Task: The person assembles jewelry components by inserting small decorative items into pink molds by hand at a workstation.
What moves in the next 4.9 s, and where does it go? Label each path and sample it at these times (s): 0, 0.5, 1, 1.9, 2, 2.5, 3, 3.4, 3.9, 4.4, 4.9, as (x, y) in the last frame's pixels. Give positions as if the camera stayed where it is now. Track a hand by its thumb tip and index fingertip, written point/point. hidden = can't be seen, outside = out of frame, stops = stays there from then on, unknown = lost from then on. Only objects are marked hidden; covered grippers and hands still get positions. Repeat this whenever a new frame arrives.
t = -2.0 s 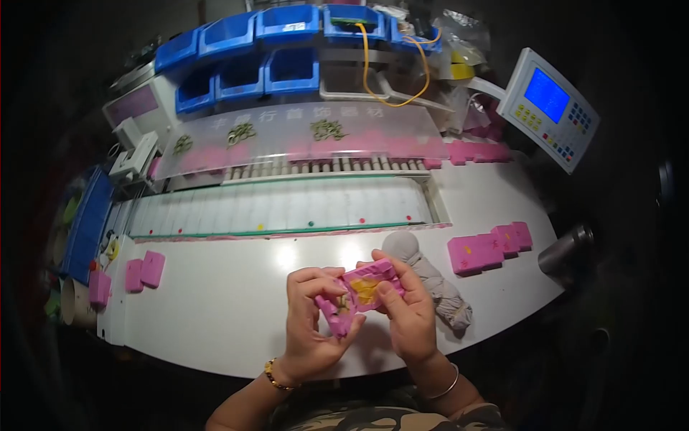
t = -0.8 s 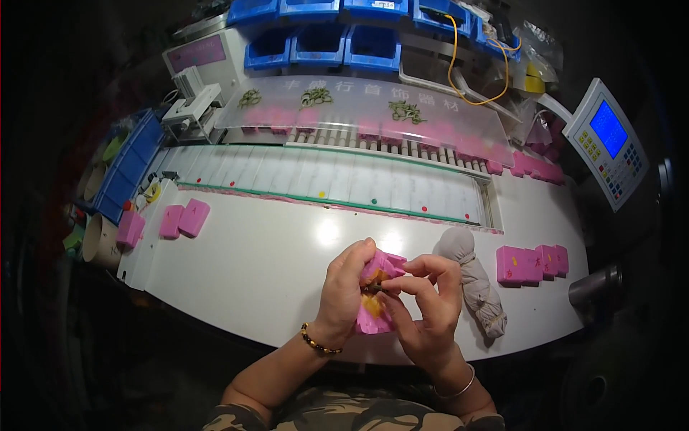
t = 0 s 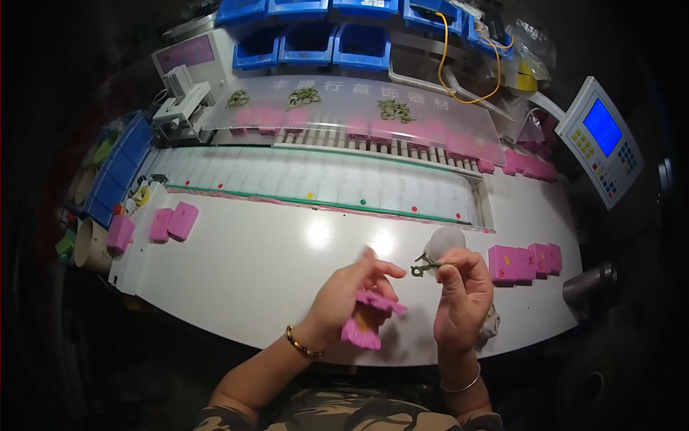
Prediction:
pink rubber mold: (370, 318) (388, 324) (373, 313) (362, 308) (359, 305) (371, 316) (363, 333) (367, 332) (369, 319) (360, 315) (359, 311)
small green wax jewelry piece: (423, 266) (400, 280) (379, 270) (386, 280) (386, 279) (396, 281) (388, 278) (386, 279) (387, 282) (392, 286) (395, 285)
left hand: (367, 251)/(396, 271) (399, 288)/(410, 286) (379, 281)/(380, 279) (381, 292)/(375, 289) (378, 290)/(374, 287) (388, 297)/(381, 294) (379, 289)/(378, 299) (381, 291)/(380, 299) (383, 300)/(377, 299) (377, 297)/(374, 295) (379, 290)/(377, 286)
right hand: (438, 271)/(448, 264) (408, 297)/(420, 291) (414, 285)/(421, 274) (399, 291)/(398, 269) (392, 297)/(394, 270) (400, 285)/(403, 266) (412, 275)/(399, 265) (408, 278)/(401, 265) (403, 283)/(395, 268) (396, 291)/(393, 275) (400, 289)/(396, 276)

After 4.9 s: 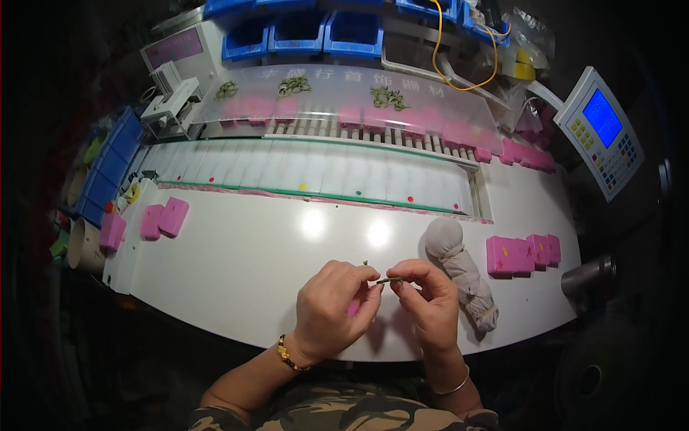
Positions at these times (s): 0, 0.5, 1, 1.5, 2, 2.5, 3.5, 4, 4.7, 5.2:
pink rubber mold: (353, 308) (385, 251) (418, 281) (397, 291) (397, 290) (388, 293) (409, 158) (415, 253) (376, 262) (365, 259)
gray cloth powder bag: (462, 272) (462, 272) (462, 272) (462, 272) (462, 272) (462, 272) (462, 272) (462, 272) (450, 248) (461, 250)
small green wax jewelry piece: (390, 280) (397, 220) (415, 246) (408, 255) (406, 251) (398, 240) hidden hidden hidden hidden
left hand: (374, 286)/(372, 282) (381, 233)/(379, 226) (405, 257)/(399, 254) (401, 267)/(397, 263) (402, 264)/(395, 261) (393, 252)/(396, 260) (397, 128)/(397, 131) (401, 226)/(415, 243) (358, 209)/(397, 234) (336, 202)/(387, 225)
right hand: (396, 284)/(391, 271) (417, 273)/(423, 251) (422, 261)/(432, 240) (413, 260)/(421, 244) (416, 263)/(426, 248) (415, 268)/(424, 254) (418, 280)/(428, 261) (404, 285)/(393, 262) (457, 276)/(456, 227) (467, 263)/(469, 226)

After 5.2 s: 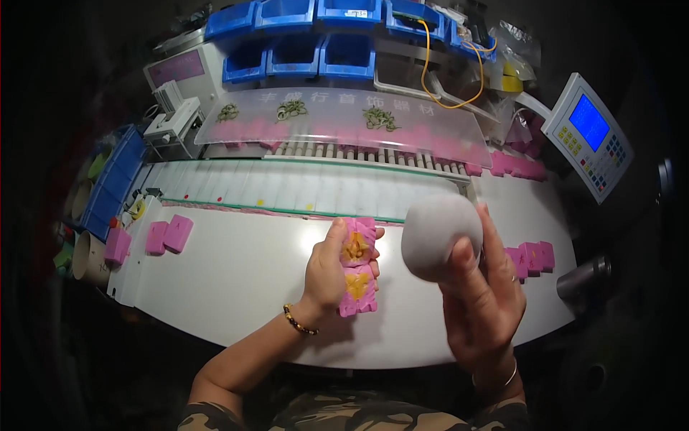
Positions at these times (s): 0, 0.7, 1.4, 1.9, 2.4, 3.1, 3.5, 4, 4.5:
pink rubber mold: (357, 266) (331, 243) (365, 272) (377, 301) (253, 178) (214, 172) stops
pink rubber mold: (178, 233) (178, 233) (178, 233) (178, 233) (178, 233) (191, 246) (355, 312) (361, 301) (378, 302)
gray cloth powder bag: (448, 256) (415, 269) (452, 283) stops
left hand: (333, 218)/(381, 237) (309, 222)/(348, 233) (360, 277)/(367, 260) (358, 341)/(381, 288) (279, 190)/(263, 179) (204, 253)/(175, 231) (368, 337)/(368, 264) (371, 336)/(367, 268) (400, 336)/(372, 302)
right hand: (454, 268)/(452, 234) (426, 294)/(404, 260) (380, 292)/(388, 268) (407, 293)/(389, 276) (391, 297)/(402, 258) (388, 307)/(393, 266) (350, 343)/(364, 284) (372, 327)/(375, 276) (392, 296)/(384, 274)

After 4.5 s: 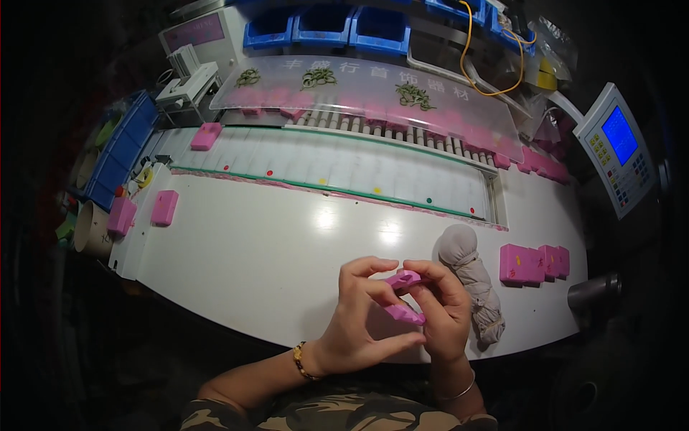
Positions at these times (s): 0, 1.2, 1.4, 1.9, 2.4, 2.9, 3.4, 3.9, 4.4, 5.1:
pink rubber mold: (403, 296) (369, 288) (380, 323) (385, 327) (381, 318) (379, 335) (384, 340) (380, 327) (380, 324) (378, 332)
small green wax jewelry piece: hidden (395, 288) (421, 267) (399, 281) (402, 291) (395, 287) (405, 295) (398, 280) (401, 288) (404, 295)
left hand: (417, 332)/(394, 294) (354, 233)/(379, 264) (390, 266)/(406, 278) (400, 291)/(404, 299) (393, 295)/(394, 289) (394, 296)/(401, 301) (399, 306)/(401, 306) (389, 294)/(387, 292) (389, 300)/(384, 295) (386, 301)/(389, 296)
right hand: (414, 288)/(408, 264) (399, 295)/(409, 295) (421, 280)/(437, 273) (411, 298)/(420, 296) (403, 307)/(410, 309) (418, 289)/(417, 279) (413, 293)/(404, 284) (407, 296)/(408, 268) (407, 299)/(407, 274) (413, 296)/(411, 287)

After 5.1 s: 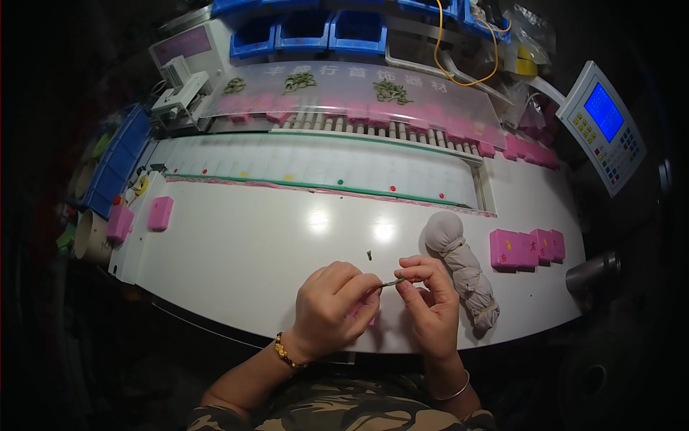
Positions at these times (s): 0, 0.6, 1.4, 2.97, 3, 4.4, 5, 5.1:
pink rubber mold: (361, 314) (356, 316) (379, 146) (413, 226) (410, 223) (336, 201) (388, 240) (388, 243)
gray cloth powder bag: (464, 267) (464, 267) (464, 267) (464, 267) (464, 267) (456, 250) (472, 272) (472, 272)
small green wax jewelry piece: (392, 282) (389, 284) (394, 138) hidden hidden hidden hidden hidden
left hand: (374, 289)/(375, 283) (372, 293)/(371, 288) (384, 133)/(380, 139) (383, 187)/(402, 214) (382, 186)/(402, 213) (331, 178)/(366, 200) (382, 245)/(391, 233) (386, 252)/(392, 230)
right hand: (401, 284)/(398, 274) (394, 283)/(387, 275) (399, 277)/(398, 267) (404, 281)/(395, 257) (407, 279)/(399, 255) (471, 272)/(452, 236) (397, 260)/(410, 238) (398, 260)/(412, 244)

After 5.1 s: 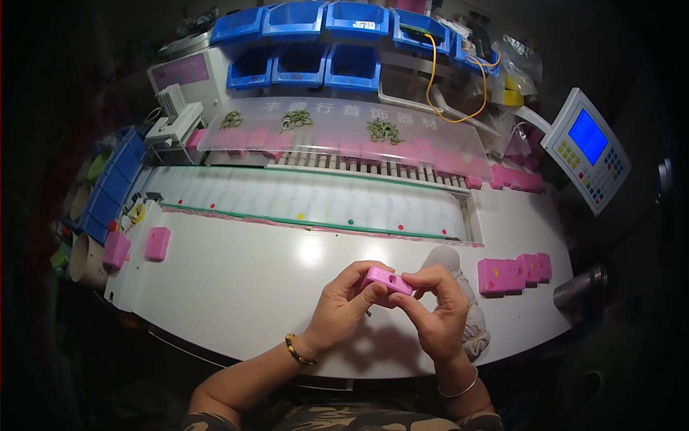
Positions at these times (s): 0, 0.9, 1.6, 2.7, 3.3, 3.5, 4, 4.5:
pink rubber mold: (386, 286) (247, 179) (200, 180) stops
pink rubber mold: (157, 244) (157, 244) (205, 262) (370, 297) (338, 291) (346, 296) (345, 285) (358, 325)
small green wax jewelry piece: hidden hidden hidden hidden (339, 277) (348, 284) (372, 293) (381, 288)
left hand: (381, 288)/(386, 267) (281, 189)/(266, 178) (224, 266)/(200, 239) (374, 329)/(365, 269) (305, 254)/(350, 265) (327, 247)/(358, 274) (326, 240)/(353, 264) (373, 303)/(383, 301)
right hand: (393, 295)/(405, 280) (384, 304)/(395, 269) (377, 311)/(384, 279) (388, 306)/(387, 271) (346, 330)/(356, 319) (357, 322)/(366, 308) (373, 305)/(383, 297) (389, 310)/(392, 306)

